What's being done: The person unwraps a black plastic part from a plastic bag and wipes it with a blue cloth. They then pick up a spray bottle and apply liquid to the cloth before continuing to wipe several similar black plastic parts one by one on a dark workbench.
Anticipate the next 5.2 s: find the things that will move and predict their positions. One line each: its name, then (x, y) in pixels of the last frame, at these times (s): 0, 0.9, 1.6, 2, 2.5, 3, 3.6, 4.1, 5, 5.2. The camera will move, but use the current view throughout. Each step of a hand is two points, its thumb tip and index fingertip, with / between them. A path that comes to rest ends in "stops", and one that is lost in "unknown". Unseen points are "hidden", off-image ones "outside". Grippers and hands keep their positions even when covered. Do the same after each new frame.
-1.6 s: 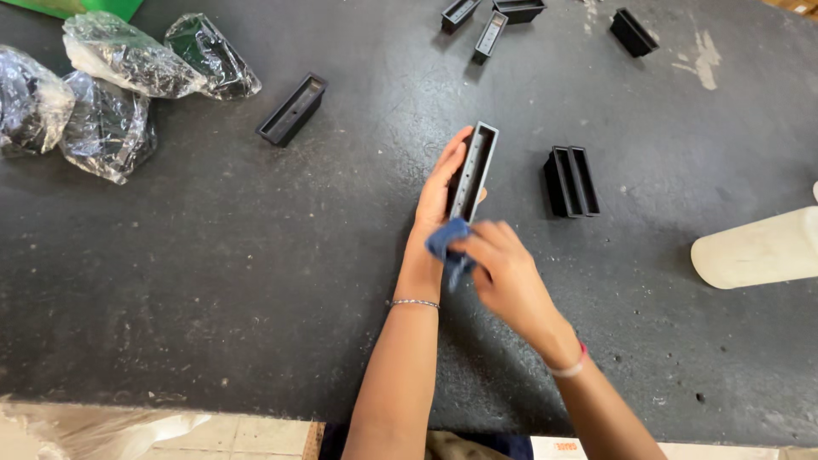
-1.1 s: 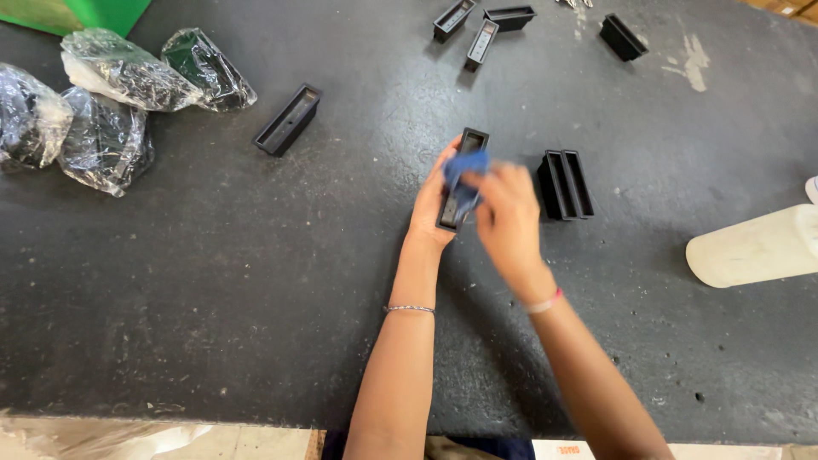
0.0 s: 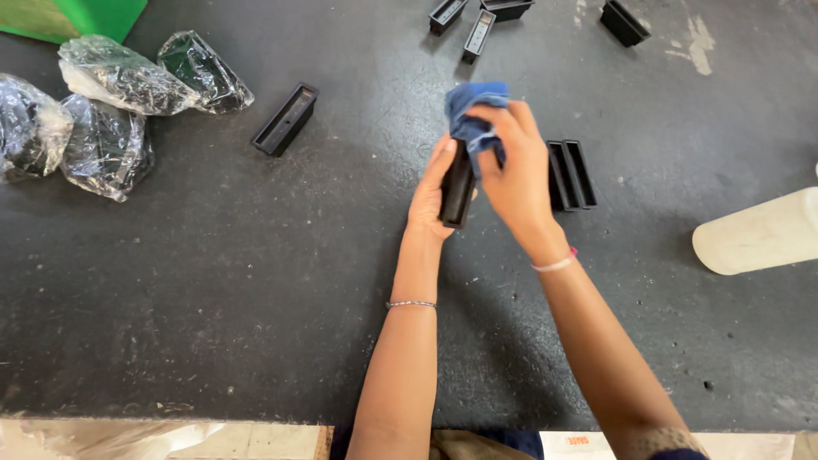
black rectangular plastic part: (460, 179) (464, 176) (457, 168) (464, 177) (465, 182) (449, 170) (439, 171) (456, 177) (454, 185) (446, 176)
blue cloth: (477, 115) (444, 215) (441, 215) (471, 117) (496, 120) (535, 143) (457, 209) (523, 190) (483, 159) (466, 228)
left hand: (447, 148)/(455, 131) (451, 153)/(461, 138) (441, 145)/(454, 129) (450, 146)/(459, 132) (457, 150)/(466, 150) (435, 144)/(450, 147) (420, 145)/(430, 146) (456, 152)/(464, 145) (448, 153)/(462, 131) (432, 146)/(445, 124)
right hand: (483, 147)/(477, 117) (475, 235)/(447, 212) (471, 230)/(442, 205) (492, 142)/(472, 114) (493, 129)/(491, 113) (524, 143)/(525, 130) (481, 234)/(459, 203) (517, 199)/(520, 179) (475, 188)/(479, 156) (476, 252)/(466, 217)

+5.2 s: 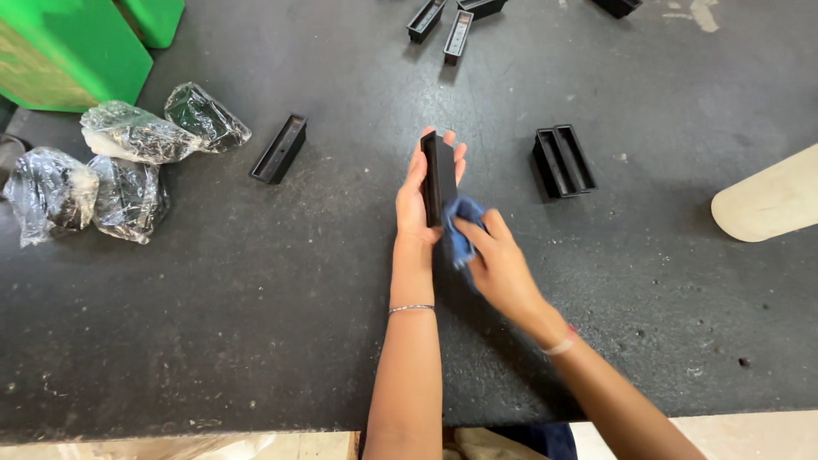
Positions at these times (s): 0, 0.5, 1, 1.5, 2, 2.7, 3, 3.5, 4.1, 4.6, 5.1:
black rectangular plastic part: (438, 179) (446, 179) (443, 175) (440, 176) (452, 179) (443, 185) (456, 187) (446, 185) (443, 190) (451, 197) (432, 181)
blue cloth: (461, 227) (474, 133) (479, 249) (514, 212) (518, 214) (522, 214) (534, 180) (455, 185) (447, 170) (502, 254) (479, 224)
left hand: (420, 152)/(432, 129) (427, 149)/(441, 125) (420, 148)/(433, 122) (415, 148)/(431, 125) (432, 156)/(448, 146) (420, 156)/(446, 162) (423, 153)/(451, 145) (420, 158)/(445, 151) (420, 158)/(443, 154) (426, 156)/(425, 150) (389, 162)/(422, 156)
right hand: (475, 250)/(460, 216) (476, 157)/(474, 121) (496, 274)/(472, 239) (516, 222)/(511, 197) (515, 221)/(516, 201) (520, 220)/(521, 200) (523, 191)/(528, 166) (459, 212)/(451, 178) (453, 204)/(446, 166) (508, 280)/(497, 247) (487, 248)/(478, 210)

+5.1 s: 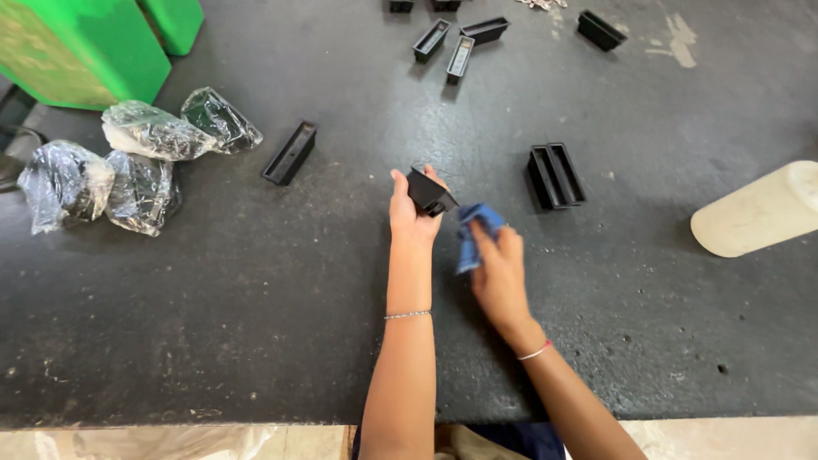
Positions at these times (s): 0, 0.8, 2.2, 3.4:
black rectangular plastic part: (431, 192) (448, 191) (430, 193) (438, 173)
blue cloth: (477, 231) (449, 229) (560, 213) (631, 194)
left hand: (390, 172)/(422, 168) (435, 153)/(452, 168) (404, 156)/(428, 168) (419, 173)/(393, 143)
right hand: (484, 254)/(476, 217) (473, 250)/(448, 215) (551, 227)/(564, 213) (618, 196)/(634, 186)

